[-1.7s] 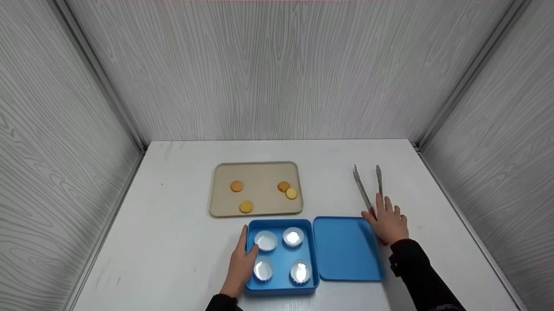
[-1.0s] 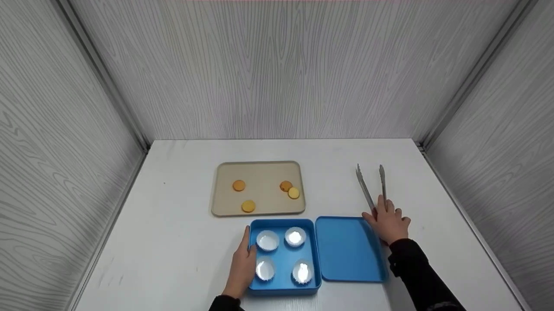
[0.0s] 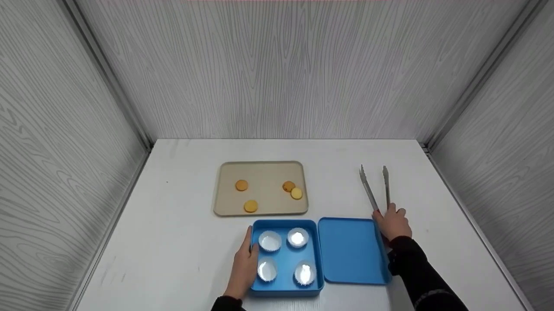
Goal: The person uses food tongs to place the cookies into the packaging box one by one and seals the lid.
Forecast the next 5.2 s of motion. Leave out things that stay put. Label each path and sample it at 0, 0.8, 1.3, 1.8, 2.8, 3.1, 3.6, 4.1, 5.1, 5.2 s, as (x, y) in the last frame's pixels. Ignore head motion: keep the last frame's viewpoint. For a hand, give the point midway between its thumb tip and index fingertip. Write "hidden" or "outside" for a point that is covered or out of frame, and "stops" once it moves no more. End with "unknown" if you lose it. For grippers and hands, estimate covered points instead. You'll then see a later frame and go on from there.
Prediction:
metal food tongs: (380, 200) (386, 201) (390, 195) (362, 187) (313, 202) stops
right hand: (379, 205) (386, 211) (390, 209) (367, 202) (323, 211) (321, 209) stops

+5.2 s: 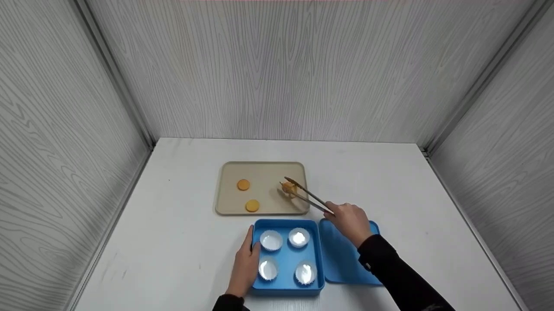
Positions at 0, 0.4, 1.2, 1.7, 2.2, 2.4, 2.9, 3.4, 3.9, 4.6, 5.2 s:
metal food tongs: (312, 200) (313, 200) (320, 208) (326, 237) (324, 243) (324, 243) (324, 242) (326, 234) (324, 217) (314, 206) (310, 206)
pale yellow round cookie: (293, 190) (293, 188) (296, 192) (299, 219) (297, 227) (296, 228) (298, 241) stops
right hand: (321, 209) (322, 209) (333, 219) (342, 248) (339, 254) (337, 253) (338, 253) (341, 245) (338, 230) (323, 219) (317, 218)

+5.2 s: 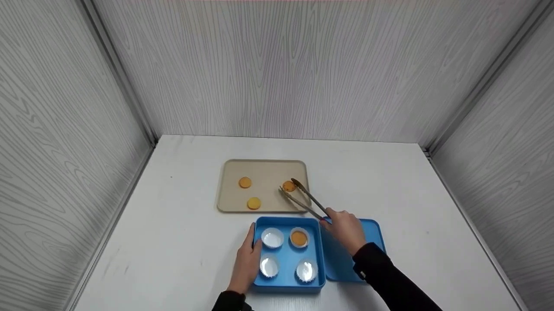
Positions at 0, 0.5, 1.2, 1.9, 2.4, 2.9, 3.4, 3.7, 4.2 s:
metal food tongs: (312, 205) (312, 204) (314, 203) (314, 203) (313, 205) (317, 214) (312, 233) (310, 242) (308, 248)
brown round cookie: (289, 186) (290, 185) (293, 186) (291, 184) (289, 185) (289, 192) (280, 212) (277, 224) (276, 234)
right hand: (318, 216) (318, 215) (320, 215) (323, 215) (326, 219) (331, 228) (330, 246) (328, 253) (325, 257)

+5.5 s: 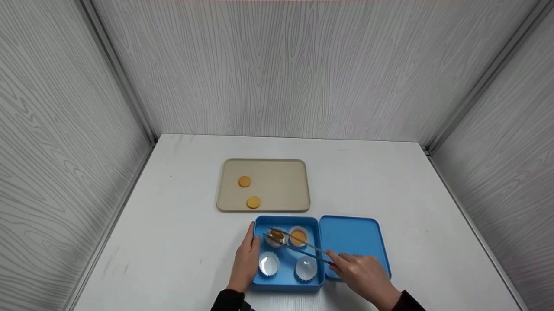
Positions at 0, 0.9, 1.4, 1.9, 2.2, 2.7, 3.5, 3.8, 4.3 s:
metal food tongs: (306, 248) (308, 249) (307, 245) (311, 236) (309, 224) (296, 210) (286, 204) stops
right hand: (324, 256) (323, 256) (322, 253) (326, 245) (324, 233) (311, 217) (296, 212) (298, 209) (296, 213)

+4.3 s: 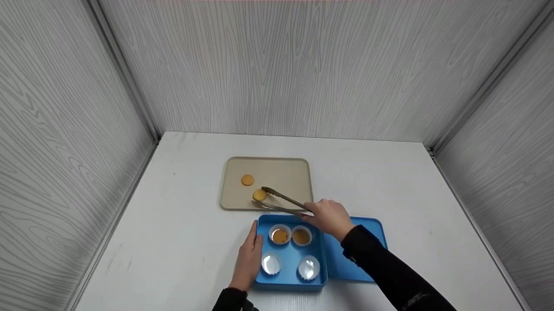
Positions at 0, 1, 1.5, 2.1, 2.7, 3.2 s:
metal food tongs: (291, 205) (296, 204) (306, 207) (327, 223) (338, 239) (346, 257)
yellow round cookie: (260, 195) (265, 192) (272, 191) (287, 203) (296, 218) (302, 237)
right hand: (300, 213) (306, 214) (320, 217) (343, 232) (357, 250) (368, 269)

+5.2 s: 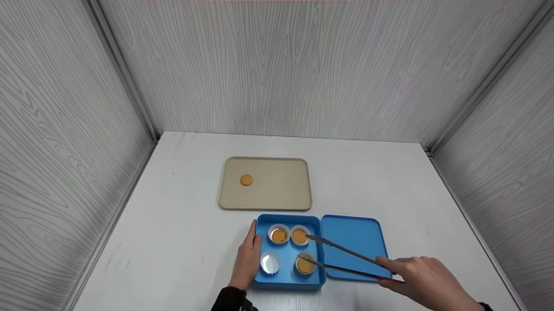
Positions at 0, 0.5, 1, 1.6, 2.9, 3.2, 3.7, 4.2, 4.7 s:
metal food tongs: (353, 261) (336, 228) (317, 210) (296, 195) (273, 190) (271, 189) (272, 190) (274, 190) (283, 190)
right hand: (373, 270) (356, 240) (331, 220) (309, 206) (284, 198) (281, 197) (282, 198) (285, 199) (295, 200)

